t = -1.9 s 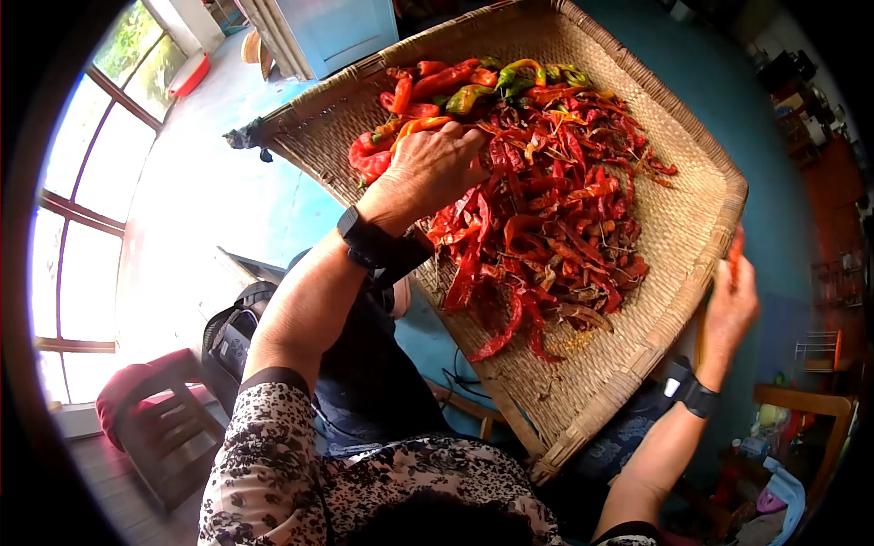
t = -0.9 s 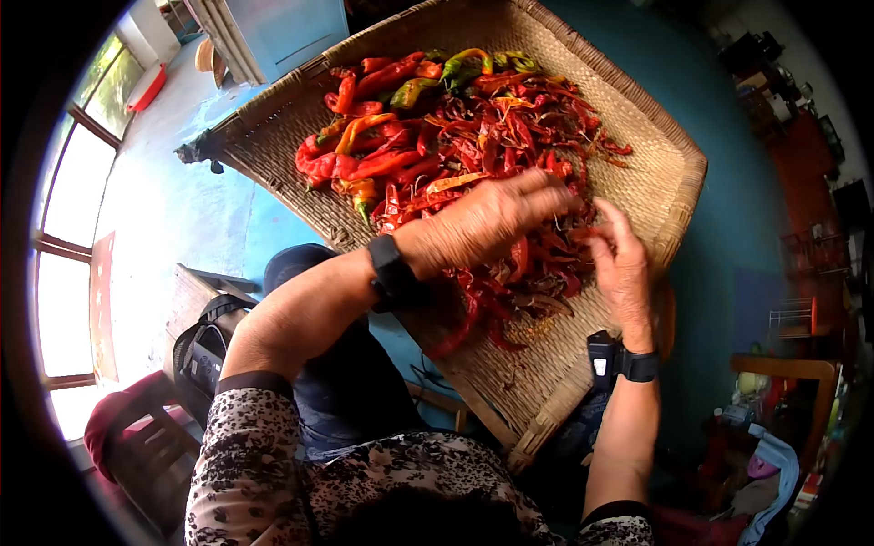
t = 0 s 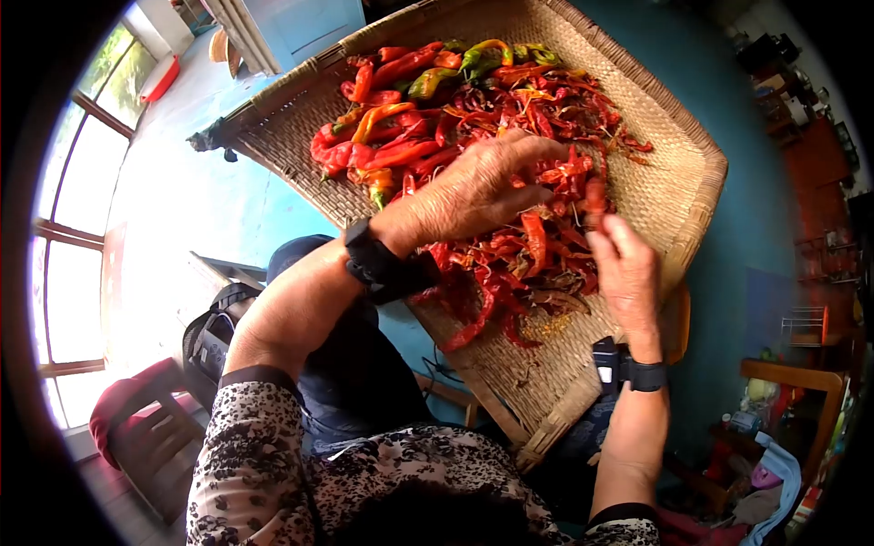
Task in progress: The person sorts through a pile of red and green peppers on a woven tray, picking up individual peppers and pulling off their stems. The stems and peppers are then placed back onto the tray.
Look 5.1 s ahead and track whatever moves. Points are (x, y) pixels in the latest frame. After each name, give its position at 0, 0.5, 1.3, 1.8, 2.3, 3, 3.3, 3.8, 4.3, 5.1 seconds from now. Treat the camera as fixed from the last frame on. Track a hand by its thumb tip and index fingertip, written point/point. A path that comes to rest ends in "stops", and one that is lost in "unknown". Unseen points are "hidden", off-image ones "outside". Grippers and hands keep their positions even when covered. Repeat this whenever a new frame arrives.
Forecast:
pale red dried pepper: hidden hidden (562, 153) (592, 172) (697, 232) hidden hidden hidden hidden hidden
thin orange dried pepper: hidden hidden hidden hidden hidden (598, 223) (643, 242) hidden hidden hidden
left hand: (543, 191)/(564, 152) (462, 219)/(490, 186) (536, 164)/(537, 154) (579, 189)/(573, 192) (546, 235)/(555, 219) (571, 231)/(569, 218) (559, 267)/(560, 245) (532, 251)/(539, 242) (517, 225)/(536, 207) (563, 244)/(560, 233)
right hand: (593, 233)/(600, 223) (710, 271)/(719, 259) (672, 242)/(674, 223) (624, 237)/(634, 210) (684, 240)/(689, 229) (569, 224)/(578, 203) (643, 226)/(635, 218) (709, 261)/(733, 242) (570, 241)/(563, 218) (705, 264)/(717, 251)

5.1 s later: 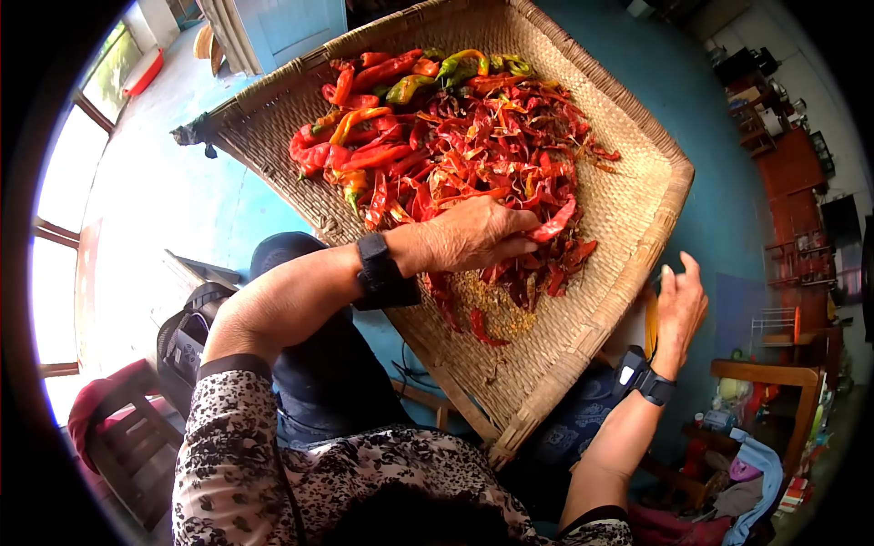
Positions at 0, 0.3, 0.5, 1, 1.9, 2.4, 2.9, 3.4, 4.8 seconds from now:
long red dried pepper: (553, 222) (552, 241) (537, 228) (657, 278) hidden hidden hidden hidden hidden
thin brownish dried pepper: hidden hidden hidden hidden hidden (532, 234) (708, 247) hidden hidden
left hand: (531, 244)/(528, 233) (553, 263)/(546, 259) (531, 254)/(522, 248) (477, 218)/(481, 202) (477, 222)/(478, 204) (515, 237)/(515, 225) (433, 230)/(425, 205) (508, 230)/(511, 218) (514, 257)/(524, 242)
right hand: (670, 264)/(682, 251) (556, 241)/(557, 230) (531, 238)/(540, 233) (674, 261)/(684, 250) (684, 253)/(688, 258) (532, 243)/(540, 216) (692, 251)/(695, 246) (621, 244)/(632, 212) (541, 221)/(544, 196)

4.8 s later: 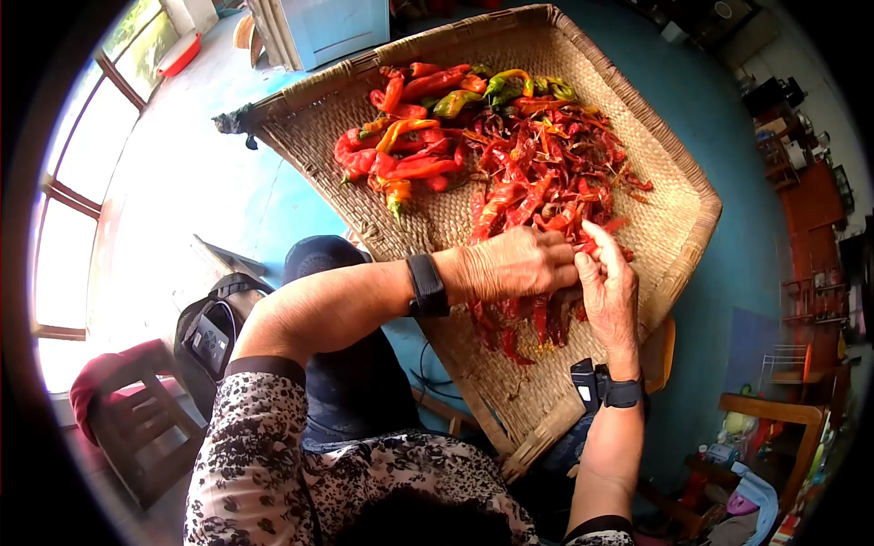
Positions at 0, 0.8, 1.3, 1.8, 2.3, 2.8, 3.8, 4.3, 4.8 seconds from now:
wrinkled green pepper: hidden hidden (537, 182) (552, 190) (562, 193) (561, 151) (549, 88) stops
smooth pointed red pepper: hidden hidden hidden hidden (679, 258) (658, 254) hidden hidden hidden
left hand: (549, 281)/(560, 268) (515, 137)/(511, 122) (562, 255)/(575, 231) (585, 234)/(576, 230) (561, 224)/(579, 207) (589, 132)/(595, 109) (626, 289)/(623, 279) (491, 137)/(491, 123) (587, 230)/(587, 228)
right hand: (580, 249)/(584, 224) (699, 311)/(705, 304) (620, 263)/(625, 241) (594, 279)/(598, 265) (667, 266)/(664, 265) (649, 261)/(646, 264) (661, 275)/(666, 258) (630, 269)/(633, 254) (623, 256)/(633, 232)

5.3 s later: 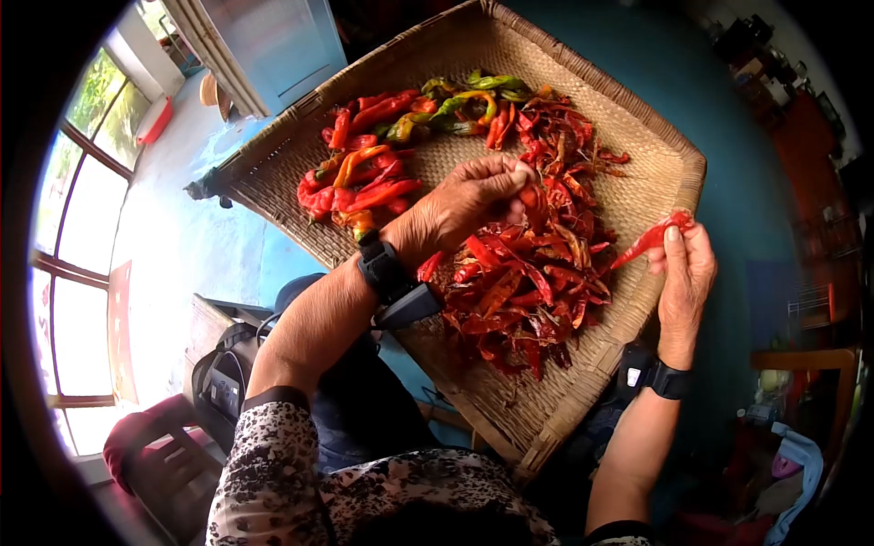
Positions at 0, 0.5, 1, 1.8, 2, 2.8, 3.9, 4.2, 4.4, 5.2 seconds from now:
long tapered red pepper: (653, 238) (646, 258) hidden hidden hidden hidden hidden hidden hidden hidden
short red pepper: (529, 197) (428, 152) (346, 125) hidden hidden hidden hidden hidden hidden hidden
left hand: (520, 170)/(529, 177) (368, 86)/(354, 75) (550, 173)/(558, 161) (555, 184)/(556, 169) (548, 209)/(547, 201) (538, 199)/(530, 199) (497, 217)/(501, 211) (516, 226)/(517, 216) (533, 242)/(526, 224) (506, 232)/(509, 222)
right hand: (673, 221)/(661, 227) (663, 239)/(660, 249) (698, 273)/(712, 254) (644, 259)/(647, 240) (602, 254)/(604, 235) (716, 243)/(716, 230) (705, 271)/(715, 264) (598, 270)/(604, 247) (571, 267)/(565, 246) (710, 269)/(720, 257)

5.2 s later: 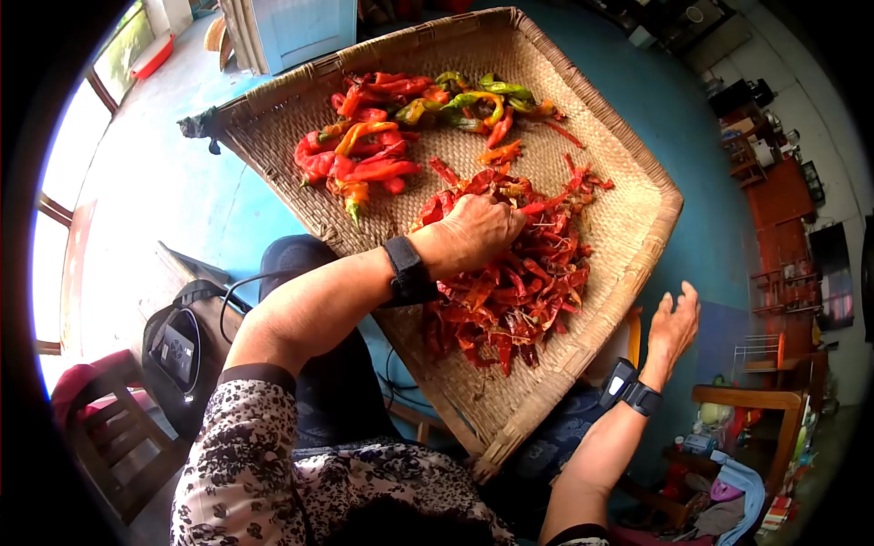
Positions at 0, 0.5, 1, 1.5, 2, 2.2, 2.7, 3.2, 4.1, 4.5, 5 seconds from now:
small red dried pepper: hidden (552, 237) (674, 277) hidden hidden hidden hidden hidden hidden hidden hidden
curved red dried pepper: hidden hidden hidden hidden hidden hidden (558, 241) (659, 293) hidden hidden hidden
curled red dried pepper: hidden hidden hidden hidden hidden hidden hidden hidden hidden (559, 245) (660, 273)
left hand: (495, 230)/(501, 220) (536, 236)/(545, 215) (544, 310)/(552, 278) (498, 218)/(509, 206) (522, 180)/(524, 173) (532, 184)/(532, 177) (540, 178)/(545, 182) (538, 173)/(542, 180) (537, 192)/(544, 184) (551, 244)/(565, 229) (545, 206)/(554, 206)
right hand: (675, 295)/(685, 286) (540, 245)/(545, 238) (670, 275)/(673, 271) (546, 273)/(549, 257) (542, 267)/(545, 259) (545, 243)/(550, 242) (557, 249)/(565, 231) (683, 285)/(693, 281) (671, 286)/(677, 277) (568, 246)/(568, 231) (675, 272)/(678, 271)

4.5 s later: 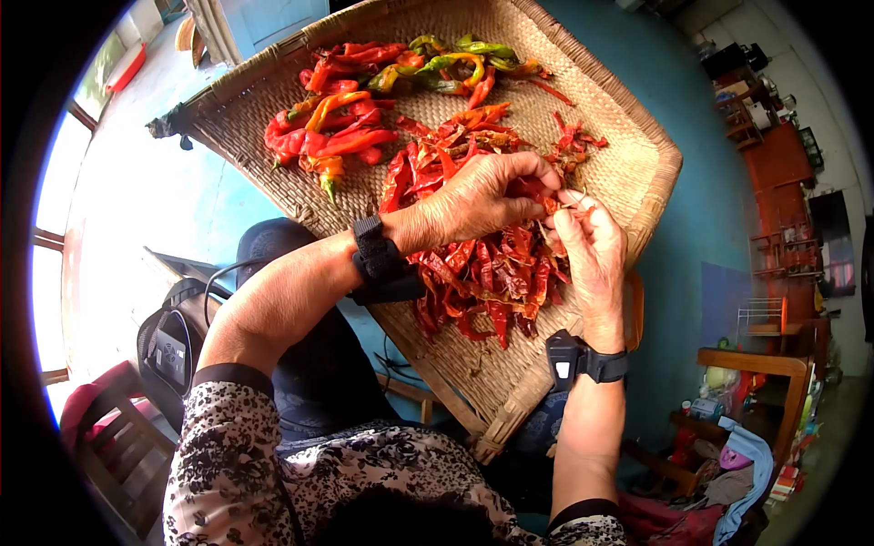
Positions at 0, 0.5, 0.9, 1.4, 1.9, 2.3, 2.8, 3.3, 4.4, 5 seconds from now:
curled red dried pepper: (550, 205) (663, 234) hidden hidden hidden hidden hidden hidden hidden hidden
red dried pepper with long pale stem: hidden (548, 166) (555, 211) (669, 211) hidden hidden hidden hidden hidden hidden
orange dried pepper: hidden hidden hidden hidden (534, 169) (640, 202) hidden hidden hidden hidden
flat red dried pepper: hidden hidden hidden (579, 219) (579, 219) (579, 219) (579, 219) (598, 201) hidden hidden
left hand: (542, 205)/(556, 187) (532, 163)/(542, 163) (545, 206)/(548, 197) (510, 200)/(511, 175) (543, 184)/(536, 194) (547, 250)/(557, 209) (513, 300)/(516, 283) (523, 228)/(513, 208) (481, 201)/(488, 192) (491, 194)/(494, 188)
right hand: (560, 206)/(560, 190) (679, 232)/(681, 231) (589, 216)/(601, 192) (679, 231)/(677, 227) (556, 230)/(569, 205) (627, 214)/(629, 224) (596, 226)/(602, 206) (596, 214)/(597, 187) (575, 246)/(583, 224) (651, 232)/(657, 219)

